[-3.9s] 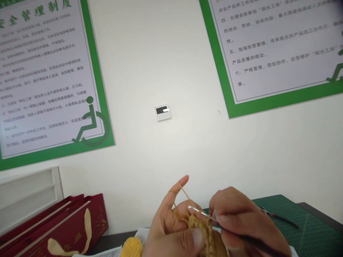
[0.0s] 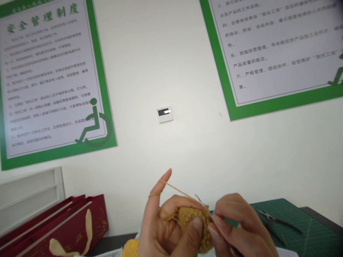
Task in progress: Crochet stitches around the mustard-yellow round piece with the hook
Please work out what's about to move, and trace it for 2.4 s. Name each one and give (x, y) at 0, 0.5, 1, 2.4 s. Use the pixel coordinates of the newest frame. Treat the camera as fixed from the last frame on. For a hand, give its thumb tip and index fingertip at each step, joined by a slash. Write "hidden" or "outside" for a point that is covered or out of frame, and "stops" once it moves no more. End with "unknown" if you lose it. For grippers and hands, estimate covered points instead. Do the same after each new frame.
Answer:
crochet hook with dark red handle: (225, 238) (225, 192) (236, 202) (229, 197)
right hand: (216, 223)/(213, 229) (224, 182)/(224, 209) (221, 204)/(218, 203) (230, 193)/(221, 208)

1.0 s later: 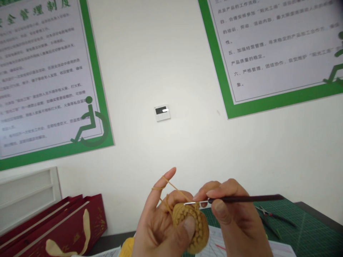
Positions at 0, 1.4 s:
crochet hook with dark red handle: (230, 200) (223, 195)
right hand: (215, 203)/(212, 201) (224, 192)/(215, 207)

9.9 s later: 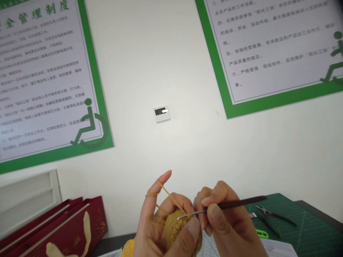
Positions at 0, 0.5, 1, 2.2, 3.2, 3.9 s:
crochet hook with dark red handle: (221, 206) (216, 203) (220, 200) (213, 205) (211, 193) (208, 204)
mustard-yellow round crochet piece: hidden hidden (186, 249) (190, 228) (202, 223) (200, 242)
right hand: (212, 212)/(209, 213) (218, 208)/(206, 216) (220, 194)/(210, 214) (203, 209)/(200, 211) (200, 193)/(200, 199) (199, 204)/(200, 209)

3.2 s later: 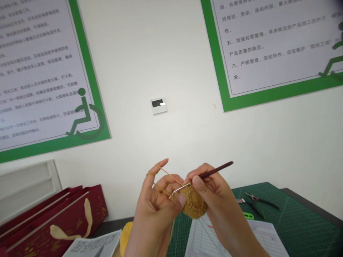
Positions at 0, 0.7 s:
crochet hook with dark red handle: (203, 176) (198, 185)
mustard-yellow round crochet piece: (193, 201) (190, 215)
left hand: (188, 191)/(166, 160) (161, 182)/(161, 169)
right hand: (192, 176)/(192, 181) (191, 184)/(192, 190)

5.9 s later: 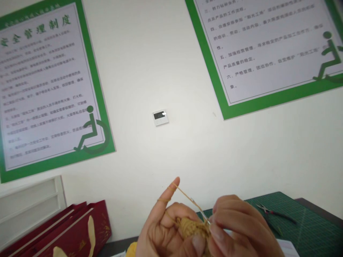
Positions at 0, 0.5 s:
crochet hook with dark red handle: (217, 232) (215, 195)
right hand: (214, 220)/(203, 234) (219, 184)/(216, 210)

